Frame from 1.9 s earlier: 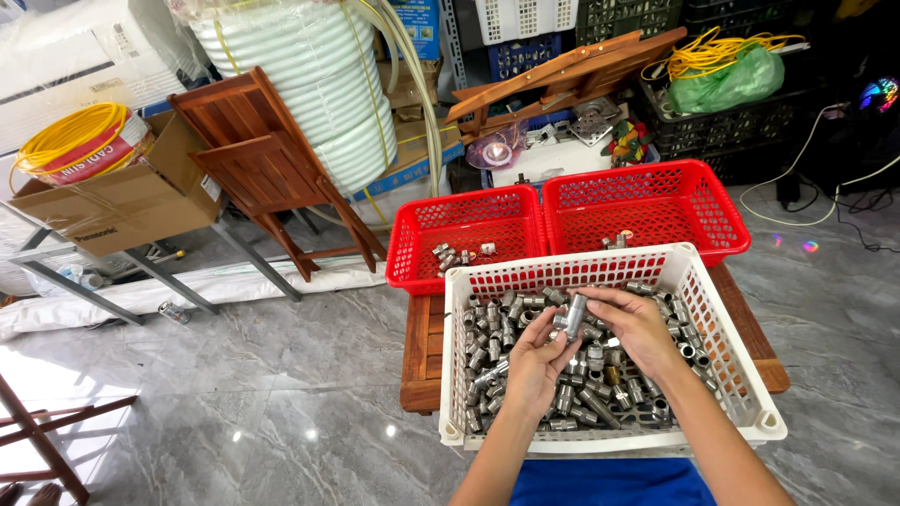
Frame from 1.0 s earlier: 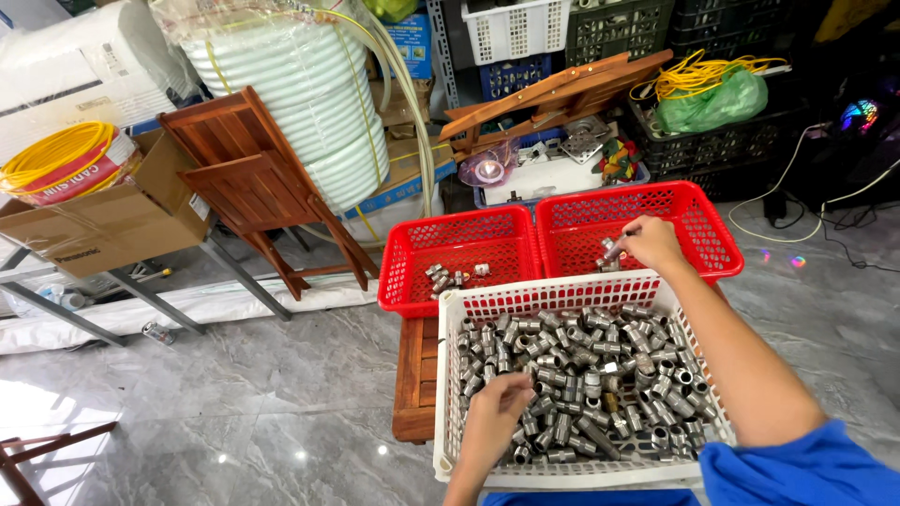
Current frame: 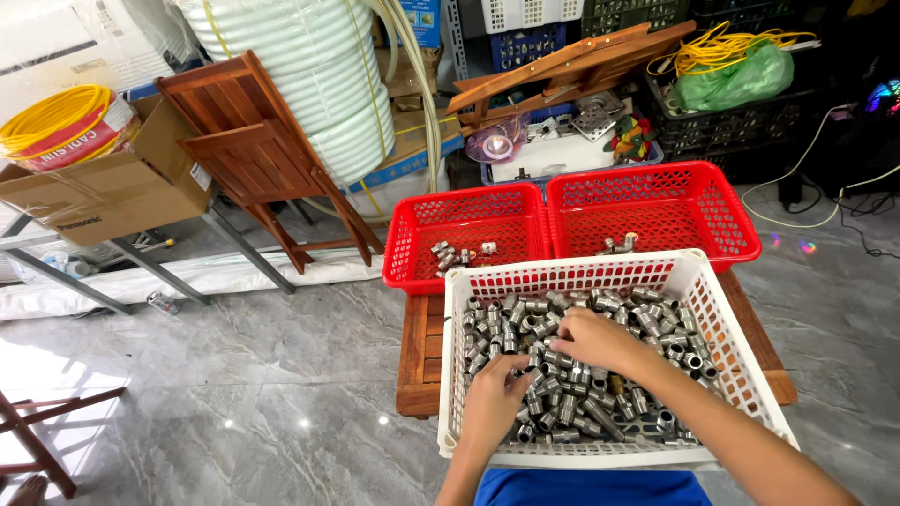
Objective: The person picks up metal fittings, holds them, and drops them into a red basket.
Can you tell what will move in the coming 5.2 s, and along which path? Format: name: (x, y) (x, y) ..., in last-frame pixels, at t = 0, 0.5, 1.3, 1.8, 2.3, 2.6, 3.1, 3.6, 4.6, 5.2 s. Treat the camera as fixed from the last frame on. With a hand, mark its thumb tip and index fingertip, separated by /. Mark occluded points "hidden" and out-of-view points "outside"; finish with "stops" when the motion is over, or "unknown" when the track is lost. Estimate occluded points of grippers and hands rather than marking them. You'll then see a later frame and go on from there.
short silver threaded fitting: hidden hidden (564, 322) (566, 332) (570, 334) (571, 335) (569, 337) (560, 334) (568, 347) (559, 345)
left hand: (534, 375)/(529, 361) (550, 343)/(546, 334) (564, 326)/(555, 301) (556, 333)/(555, 320) (561, 337)/(581, 341) (566, 343)/(582, 342) (559, 335)/(573, 332) (548, 321)/(561, 316) (559, 342)/(556, 328) (547, 337)/(557, 327)
right hand: (549, 347)/(560, 344) (554, 350)/(558, 344) (575, 331)/(570, 311) (578, 334)/(570, 319) (576, 319)/(555, 323) (574, 320)/(560, 319) (576, 323)/(564, 316) (565, 352)/(566, 319) (564, 363)/(567, 333) (567, 363)/(566, 357)

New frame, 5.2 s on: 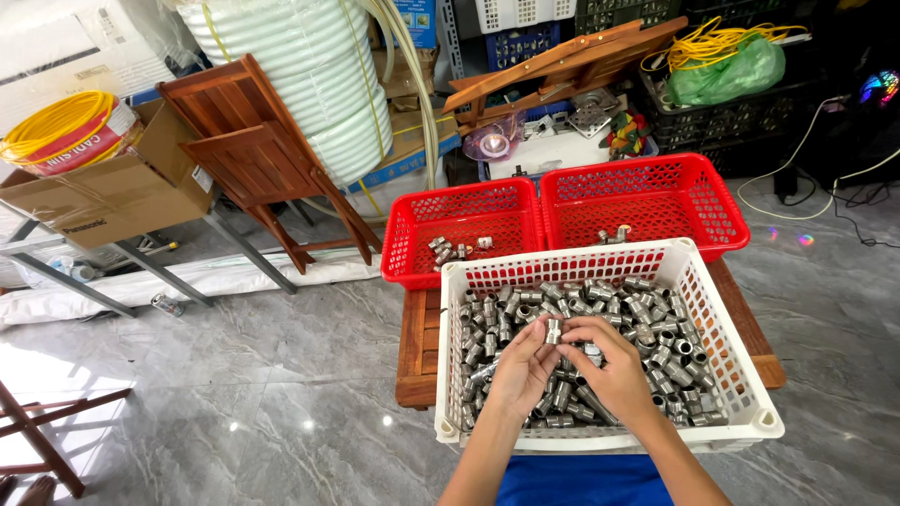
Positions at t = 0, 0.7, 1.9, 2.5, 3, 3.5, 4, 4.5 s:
left hand: (542, 325)/(552, 315) (474, 237)/(469, 235) (552, 323)/(550, 305) (545, 329)/(543, 310) (545, 321)/(551, 310) (556, 336)/(556, 313) (543, 317)/(547, 305) (540, 313)/(556, 303)
right hand: (562, 348)/(561, 343) (610, 361)/(602, 348) (556, 323)/(552, 306) (572, 325)/(561, 307) (558, 338)/(560, 312) (568, 335)/(565, 307) (562, 336)/(568, 309) (554, 337)/(557, 318)

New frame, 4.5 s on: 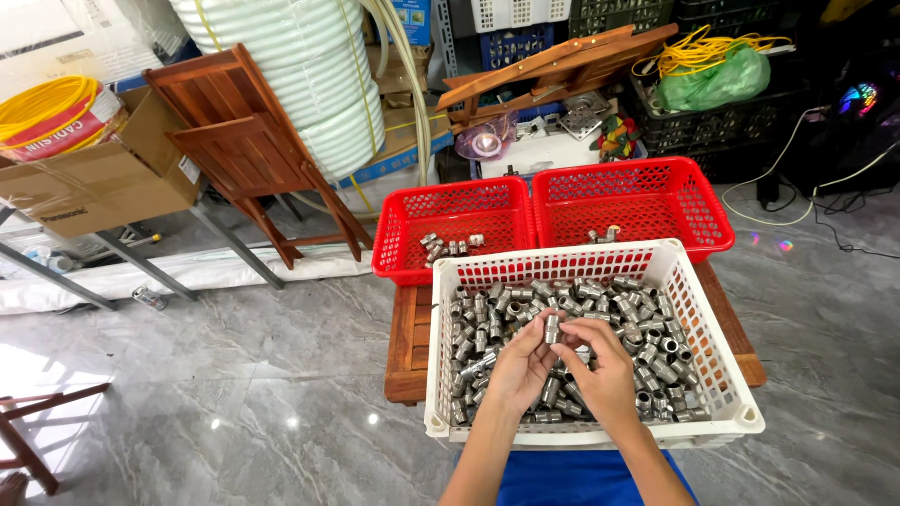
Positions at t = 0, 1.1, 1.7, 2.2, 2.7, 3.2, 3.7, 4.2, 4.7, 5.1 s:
left hand: (540, 321)/(557, 311) (448, 242)/(445, 243) (466, 217)/(465, 210) (545, 348)/(546, 338) (553, 353)/(549, 331) (533, 352)/(537, 338) (545, 362)/(537, 338) (556, 369)/(555, 356) (560, 369)/(553, 350) (536, 343)/(538, 324)
right hand: (556, 347)/(559, 328) (619, 369)/(619, 362) (593, 326)/(594, 314) (584, 337)/(595, 324) (556, 357)/(552, 337) (565, 356)/(556, 334) (570, 345)/(560, 328) (585, 333)/(558, 326) (584, 335)/(551, 318) (556, 357)/(550, 332)

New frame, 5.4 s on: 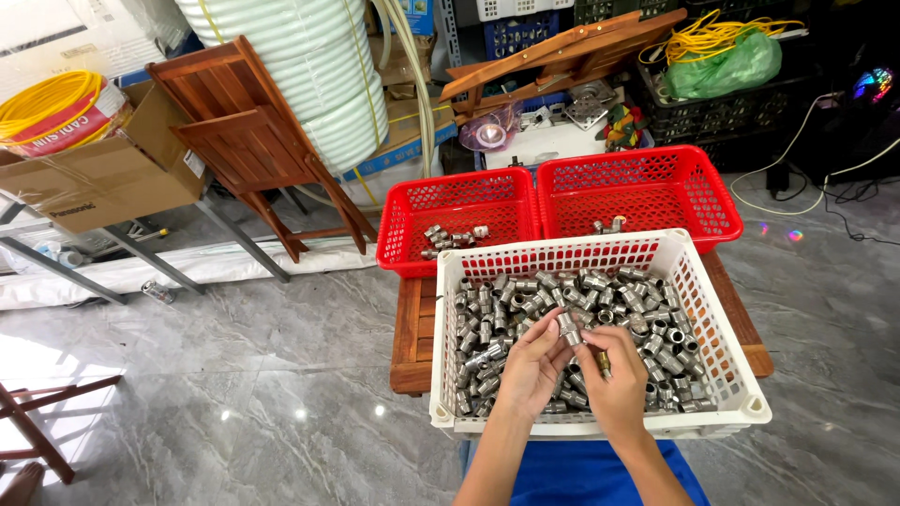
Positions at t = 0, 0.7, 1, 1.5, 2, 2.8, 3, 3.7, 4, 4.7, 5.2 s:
large steel tee fitting: hidden hidden hidden hidden (580, 314) (557, 335) (560, 335) (552, 329) (548, 328) (542, 319) (543, 320)
left hand: (557, 326)/(562, 309) (473, 208)/(467, 204) (453, 232)/(448, 229) (459, 230)/(454, 222) (498, 297)/(501, 282) (541, 339)/(540, 323) (543, 342)/(542, 325) (538, 326)/(548, 323) (538, 316)/(556, 321) (526, 311)/(537, 310) (527, 311)/(540, 310)
right hand: (579, 343)/(581, 334) (621, 345)/(619, 327) (621, 355)/(620, 339) (586, 326)/(590, 325) (582, 317)/(595, 318) (579, 330)/(567, 316) (581, 328)/(568, 316) (567, 330)/(560, 317) (548, 347)/(551, 323) (562, 324)/(557, 312) (562, 321)/(557, 311)

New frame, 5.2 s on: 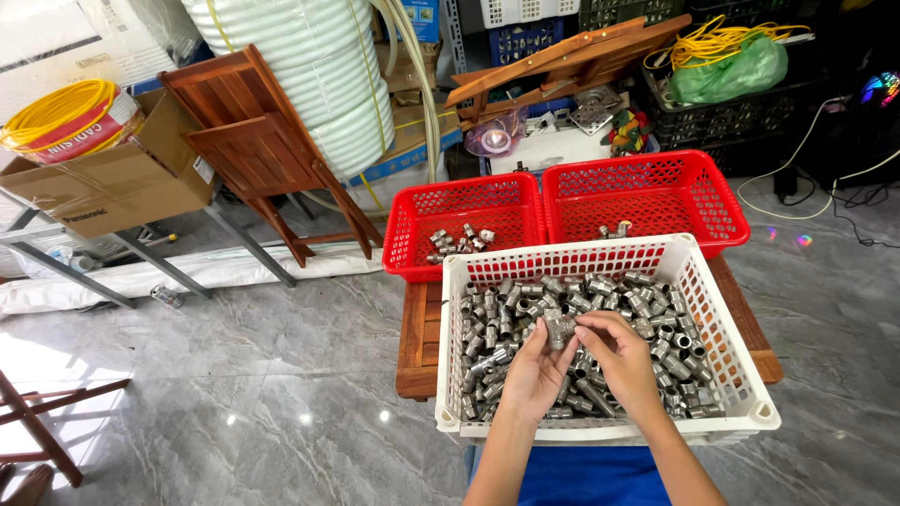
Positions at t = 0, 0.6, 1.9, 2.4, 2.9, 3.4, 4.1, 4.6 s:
large steel tee fitting: (558, 329) (559, 323) (564, 325) (571, 329) (564, 328) (594, 298) (599, 234) (598, 231)
left hand: (542, 320)/(555, 319) (546, 319)/(567, 332) (552, 324)/(558, 311) (571, 342)/(567, 318) (564, 343)/(554, 322) (569, 351)/(557, 322) (534, 385)/(533, 358) (537, 372)/(532, 354)
right hand: (578, 331)/(573, 320) (576, 333)/(571, 314) (583, 334)/(577, 317) (590, 331)/(580, 312) (581, 337)/(580, 310) (610, 309)/(600, 299) (600, 224)/(607, 227) (575, 214)/(577, 213)

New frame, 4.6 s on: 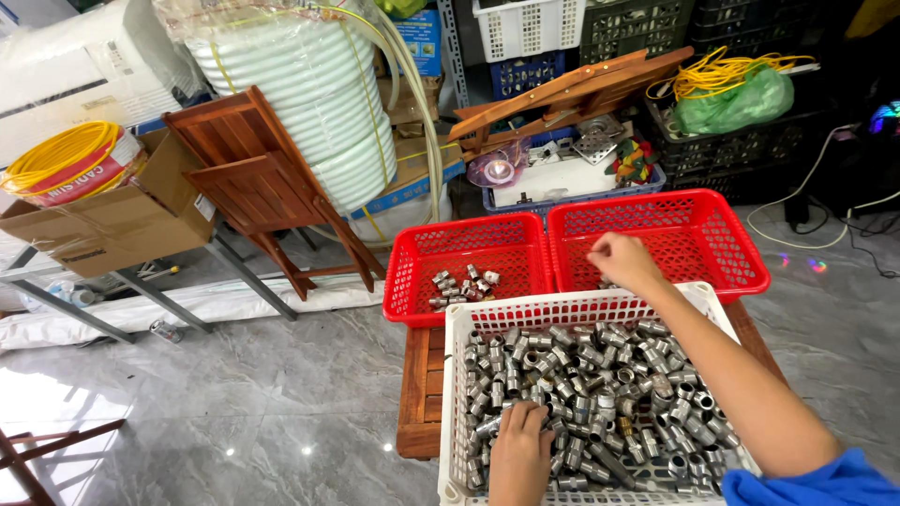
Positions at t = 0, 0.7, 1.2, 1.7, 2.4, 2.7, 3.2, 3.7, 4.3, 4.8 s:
silver hex coupling: hidden (563, 335) (575, 377) (568, 376) (567, 371) (559, 379) (568, 375) (569, 371) (567, 376) (577, 379)
left hand: (550, 432)/(545, 411) (551, 391)/(544, 371) (559, 382)/(560, 364) (555, 387)/(555, 365) (558, 380)/(557, 358) (564, 387)/(561, 359) (556, 380)/(561, 361) (554, 377)/(553, 354) (549, 370)/(562, 375) (563, 378)/(568, 387)
right hand: (587, 256)/(589, 254) (565, 349)/(556, 327) (581, 387)/(571, 360) (581, 389)/(572, 360) (580, 384)/(575, 360) (575, 394)/(563, 376) (587, 381)/(578, 361) (589, 375)/(581, 355) (588, 375)/(578, 368) (593, 370)/(589, 378)

